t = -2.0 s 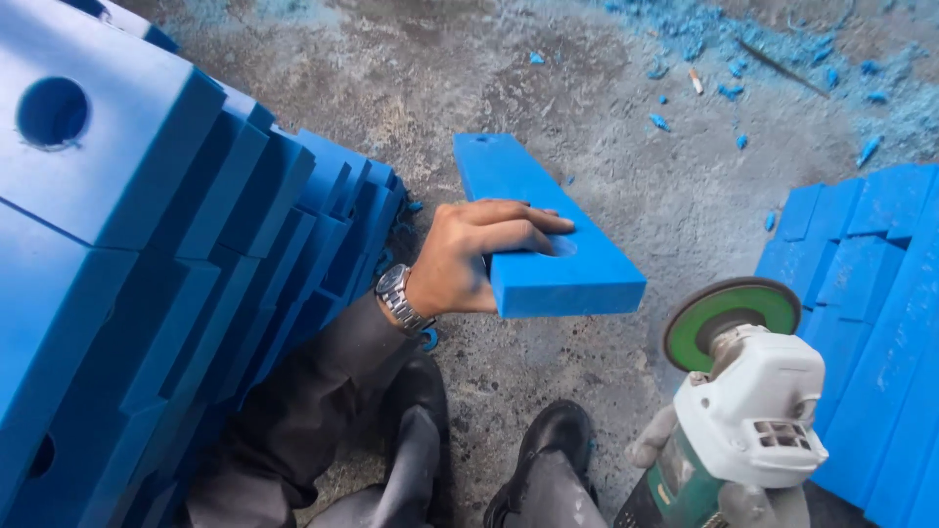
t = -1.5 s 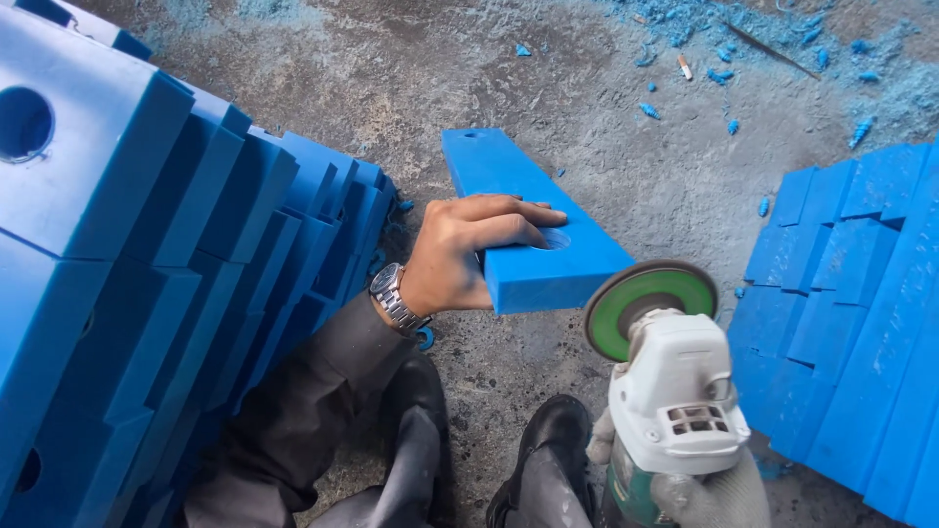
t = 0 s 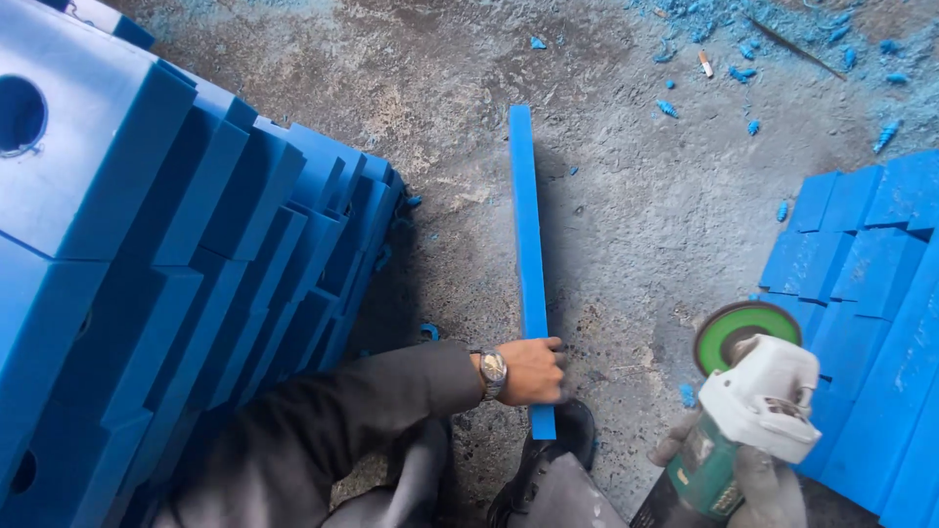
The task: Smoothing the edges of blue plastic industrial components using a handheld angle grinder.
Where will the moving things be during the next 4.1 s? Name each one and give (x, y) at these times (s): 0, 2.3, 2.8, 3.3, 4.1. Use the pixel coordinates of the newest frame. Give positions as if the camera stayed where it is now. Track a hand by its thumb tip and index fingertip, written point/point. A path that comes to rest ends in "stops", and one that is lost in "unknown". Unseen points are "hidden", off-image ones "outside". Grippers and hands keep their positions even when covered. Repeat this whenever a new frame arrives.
angle grinder with green disc: (741, 418) hidden hidden (727, 357) (709, 517)
blue plastic plank with two holes: (531, 271) outside outside outside hidden
left hand: (543, 393)/(545, 388) outside outside outside outside

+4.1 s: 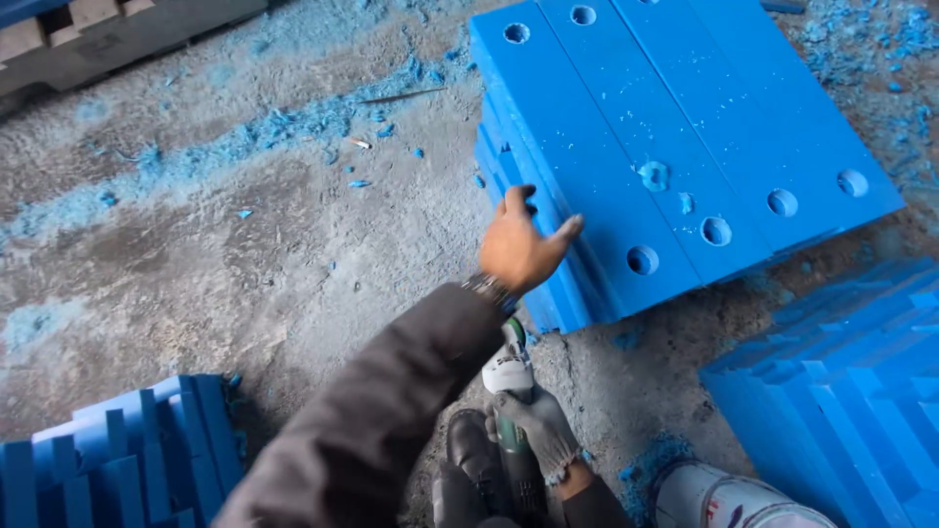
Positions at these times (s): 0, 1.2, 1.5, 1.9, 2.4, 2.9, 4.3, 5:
angle grinder with green disc: (512, 393) (520, 406) (527, 403) (546, 405) (519, 389) (510, 384) (459, 419) (505, 396)
blue plastic plank with two holes: (578, 151) (552, 166) (405, 215) (347, 368) (365, 405) (357, 409) stops
left hand: (580, 229)/(525, 196) (554, 168)/(512, 179) (401, 254)/(371, 233) (336, 395)/(320, 379) (347, 435)/(344, 403) (336, 433)/(334, 417) stops
right hand: (499, 406)/(495, 392) (511, 425)/(503, 416) (528, 424)/(521, 419) (548, 427)/(536, 418) (516, 392)/(512, 390) (503, 388)/(504, 383) (456, 437)/(462, 428) (497, 403)/(500, 396)

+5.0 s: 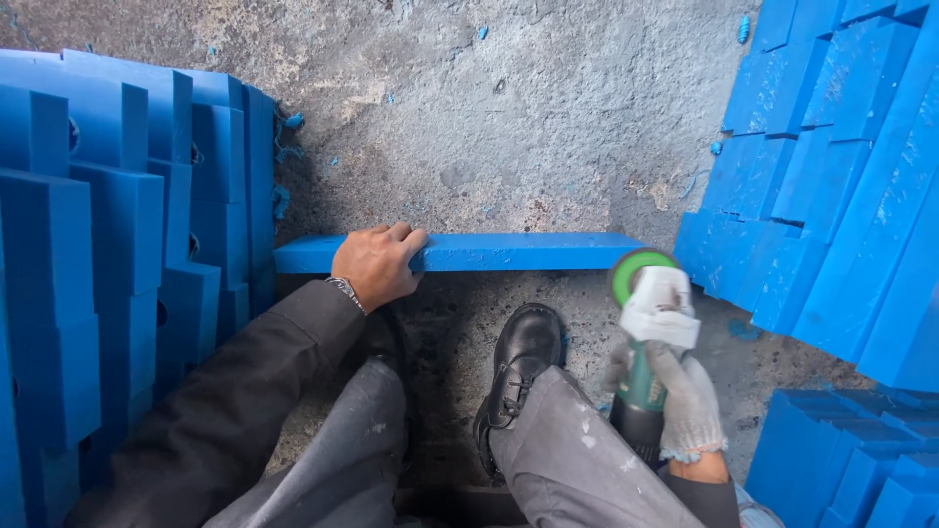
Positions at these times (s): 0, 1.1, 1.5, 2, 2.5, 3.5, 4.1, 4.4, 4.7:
angle grinder with green disc: (654, 334) (507, 298) (518, 306) (652, 316) (642, 327) (661, 344) (606, 305) (493, 292) (556, 286)
blue plastic plank with two holes: (467, 252) (462, 243) (454, 246) (455, 244) (456, 248) (469, 249) (538, 236) (539, 235) (529, 231)
left hand: (409, 260)/(414, 239) (368, 237)/(367, 227) (366, 235)/(364, 228) (376, 247)/(370, 229) (376, 252)/(368, 234) (324, 265)/(335, 234) (366, 260)/(375, 221) (366, 252)/(376, 222) (360, 254)/(368, 222)
right hand: (651, 343)/(635, 325) (495, 329)/(504, 309) (515, 336)/(516, 314) (656, 324)/(633, 305) (643, 336)/(621, 325) (659, 382)/(637, 333) (600, 339)/(588, 319) (489, 335)/(491, 308) (544, 322)/(544, 301)

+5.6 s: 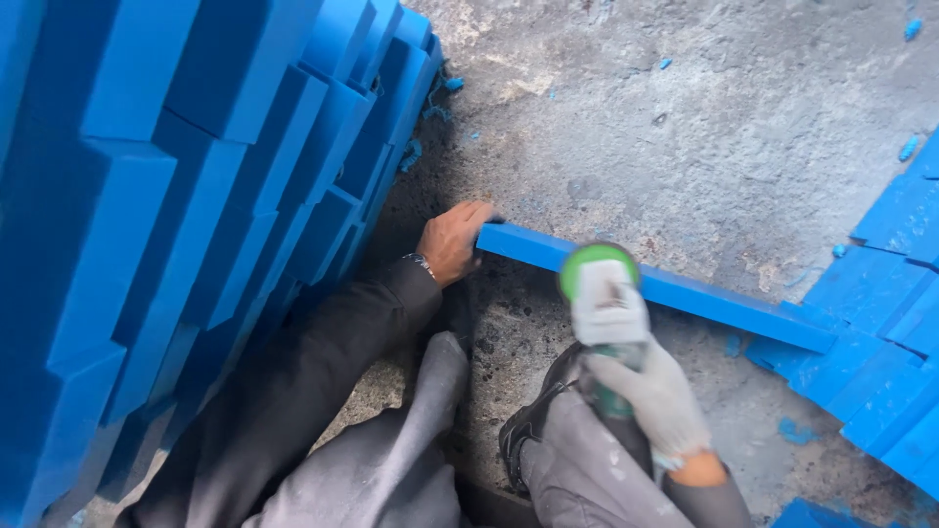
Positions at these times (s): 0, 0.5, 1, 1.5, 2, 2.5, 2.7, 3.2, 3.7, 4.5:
angle grinder with green disc: (612, 331) (583, 315) (630, 322) (636, 341) (684, 380) (780, 423) (818, 433) outside outside outside
blue plastic plank with two holes: (651, 286) (650, 284) (652, 287) (655, 286) (637, 291) (644, 271) (718, 244) (867, 128) (832, 140) (804, 134)
left hand: (482, 238)/(498, 218) (486, 233)/(498, 218) (487, 233)/(497, 219) (476, 259)/(498, 219) (471, 256)/(502, 226) (496, 230)/(520, 200) (588, 235)/(598, 171) (744, 226)/(876, 179) (780, 199)/(826, 159) (734, 215)/(823, 171)
right hand: (594, 363)/(593, 337) (565, 352)/(573, 324) (611, 356)/(611, 331) (608, 371)/(621, 357) (666, 410)/(661, 384) (762, 456)/(752, 402) (801, 475)/(786, 390) outside outside outside/(922, 352)

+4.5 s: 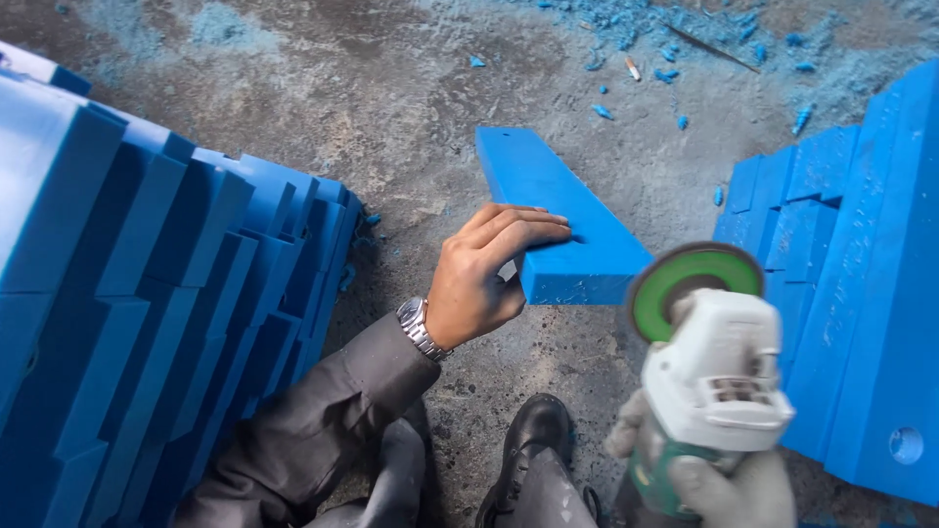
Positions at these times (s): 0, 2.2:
angle grinder with green disc: (707, 393) (710, 413)
blue plastic plank with two holes: (555, 213) (539, 264)
left hand: (541, 268)/(566, 233) (531, 341)/(552, 307)
right hand: (671, 458)/(684, 335) (702, 440)/(686, 395)

